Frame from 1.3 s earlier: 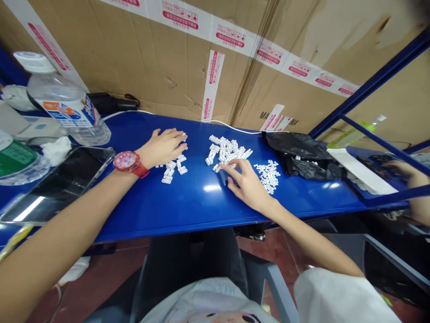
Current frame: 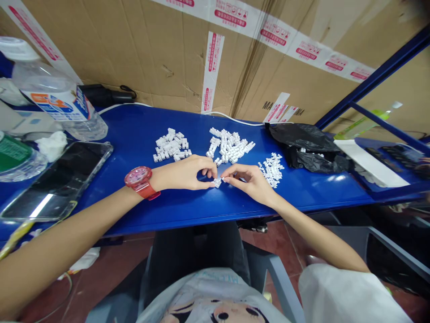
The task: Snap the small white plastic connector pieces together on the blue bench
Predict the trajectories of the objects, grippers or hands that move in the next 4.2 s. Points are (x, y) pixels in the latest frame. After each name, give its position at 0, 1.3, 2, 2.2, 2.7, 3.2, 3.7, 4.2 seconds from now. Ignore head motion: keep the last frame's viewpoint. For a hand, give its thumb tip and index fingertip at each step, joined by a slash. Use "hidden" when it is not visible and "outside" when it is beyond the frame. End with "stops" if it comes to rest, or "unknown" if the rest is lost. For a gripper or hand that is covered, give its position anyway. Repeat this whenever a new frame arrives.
white plastic connector housing: (217, 182) (213, 181) (218, 180) (218, 180) (215, 168) hidden hidden hidden
white plastic connector housing: hidden hidden hidden hidden (187, 151) (219, 175) (222, 180) (222, 180)
left hand: (215, 183)/(214, 181) (219, 189)/(218, 175) (220, 184)/(217, 180) (221, 184)/(217, 181) (195, 156)/(190, 151) (223, 180)/(219, 178) (223, 183)/(222, 181) (224, 184)/(221, 180)
right hand: (224, 179)/(222, 179) (260, 164)/(262, 165) (221, 177)/(220, 179) (219, 176)/(220, 176) (215, 186)/(213, 179) (262, 172)/(259, 167) (243, 174)/(241, 177) (226, 177)/(223, 183)

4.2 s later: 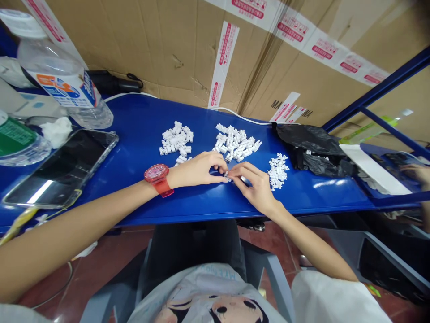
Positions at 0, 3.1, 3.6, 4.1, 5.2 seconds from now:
right hand: (233, 175)/(229, 180) (245, 167)/(243, 154) (258, 167)/(254, 168) (241, 160)/(235, 162) (235, 167)/(234, 170)

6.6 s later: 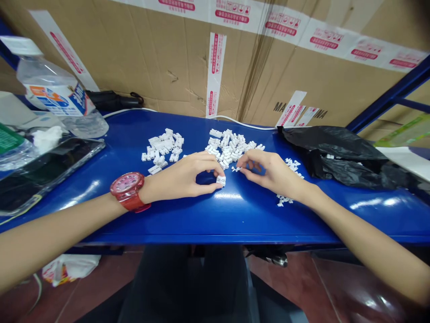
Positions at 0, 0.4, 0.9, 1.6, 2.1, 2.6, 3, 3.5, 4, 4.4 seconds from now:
white plastic connector housing: hidden hidden hidden hidden (197, 163) (214, 179) (221, 182) (219, 180) (219, 178) (221, 177)
tiny white plastic insert: (235, 169) (225, 176) hidden hidden hidden hidden hidden hidden hidden hidden
tiny white plastic insert: hidden hidden hidden hidden (232, 170) (228, 172) (221, 176) hidden hidden hidden
left hand: (223, 185)/(224, 181) (224, 187)/(222, 182) (224, 184)/(223, 182) (217, 182)/(218, 172) (203, 165)/(202, 164) (214, 183)/(223, 179) (223, 188)/(219, 182) (224, 189)/(213, 182) (221, 184)/(223, 177) (223, 183)/(224, 176)
right hand: (243, 170)/(236, 170) (230, 179)/(229, 178) (226, 182)/(225, 184) (234, 184)/(218, 180) (237, 174)/(234, 173) (233, 174)/(231, 176) (226, 178)/(225, 181) (247, 167)/(242, 160) (284, 158)/(280, 160) (234, 176)/(235, 176)

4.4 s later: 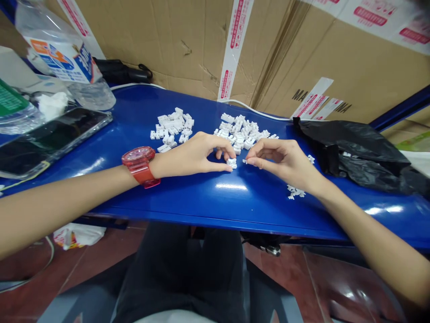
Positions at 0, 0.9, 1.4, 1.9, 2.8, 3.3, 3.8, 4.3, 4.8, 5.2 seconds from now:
white plastic connector housing: (232, 162) (232, 165) (240, 148) hidden hidden hidden hidden hidden hidden hidden
white plastic connector housing: hidden hidden hidden (215, 156) (233, 170) (236, 171) (236, 170) (237, 169) (237, 170) (236, 167)
tiny white plastic insert: (245, 161) (233, 163) hidden hidden hidden hidden hidden hidden hidden hidden
tiny white plastic insert: hidden hidden hidden hidden (264, 159) (245, 165) (240, 165) (237, 167) hidden hidden
left hand: (234, 169)/(235, 162) (234, 169)/(236, 162) (197, 134)/(191, 127) (221, 160)/(223, 155) (233, 175)/(231, 172) (234, 175)/(234, 172) (234, 175)/(232, 170) (235, 173)/(232, 170) (236, 174)/(232, 171) (234, 172)/(239, 166)
right hand: (247, 162)/(248, 163) (237, 167)/(234, 171) (249, 155)/(241, 151) (294, 156)/(293, 156) (265, 158)/(263, 161) (251, 166)/(250, 160) (242, 169)/(241, 168) (237, 171)/(240, 171) (234, 168)/(239, 170) (273, 160)/(276, 159)

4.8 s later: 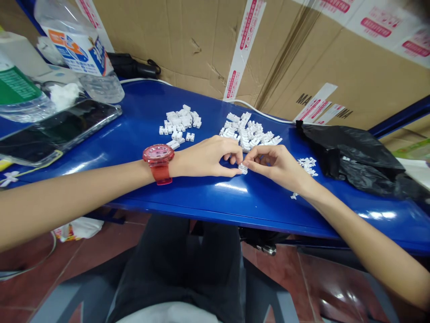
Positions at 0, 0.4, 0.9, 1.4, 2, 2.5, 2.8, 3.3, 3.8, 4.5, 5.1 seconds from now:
white plastic connector housing: (243, 169) (242, 165) (242, 164) (241, 164) (240, 164) (248, 155) (251, 155) (251, 155) (251, 155) (251, 155) hidden
white plastic connector housing: hidden hidden hidden hidden hidden hidden (198, 125) (230, 162) (234, 167) (237, 168) (238, 167)
tiny white plastic insert: hidden (280, 162) (255, 165) (244, 164) hidden hidden hidden hidden hidden hidden hidden
tiny white plastic insert: hidden hidden hidden hidden hidden hidden (282, 155) (270, 153) (262, 156) (257, 155) (243, 165)
left hand: (242, 172)/(238, 169) (241, 170)/(245, 165) (240, 166)/(243, 167) (244, 168)/(239, 166) (244, 168)/(238, 165) (213, 127)/(207, 122) (207, 129)/(199, 128) (235, 156)/(223, 157) (237, 174)/(233, 169) (239, 174)/(233, 168) (239, 175)/(237, 167)
right hand: (240, 166)/(244, 168) (277, 161)/(280, 160) (257, 166)/(256, 167) (244, 162)/(247, 163) (242, 161)/(245, 161) (254, 151)/(253, 151) (281, 144)/(281, 144) (273, 155)/(275, 158) (267, 155)/(266, 156) (262, 157)/(255, 157) (246, 166)/(242, 166)

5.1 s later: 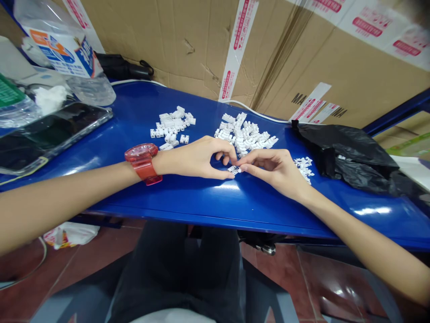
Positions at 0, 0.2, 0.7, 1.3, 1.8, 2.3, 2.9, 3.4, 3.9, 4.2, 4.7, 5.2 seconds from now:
white plastic connector housing: hidden hidden hidden hidden hidden hidden hidden (210, 140) (230, 172) (230, 174) (235, 172) (236, 173)
left hand: (234, 177)/(233, 169) (236, 178)/(232, 170) (239, 178)/(231, 171) (235, 175)/(236, 172) (236, 176)/(231, 170) (235, 174)/(232, 170) (205, 125)/(202, 115) (214, 146)/(211, 143) (227, 175)/(228, 170) (231, 182)/(232, 174) (237, 179)/(231, 173) (237, 179)/(233, 173)
right hand: (241, 168)/(238, 168) (238, 169)/(236, 172) (236, 172)/(234, 165) (262, 158)/(256, 160) (243, 171)/(238, 172) (244, 172)/(239, 175) (263, 152)/(256, 138) (266, 160)/(264, 161) (272, 163)/(271, 166) (271, 160)/(272, 164) (242, 168)/(247, 169) (239, 171)/(241, 172)

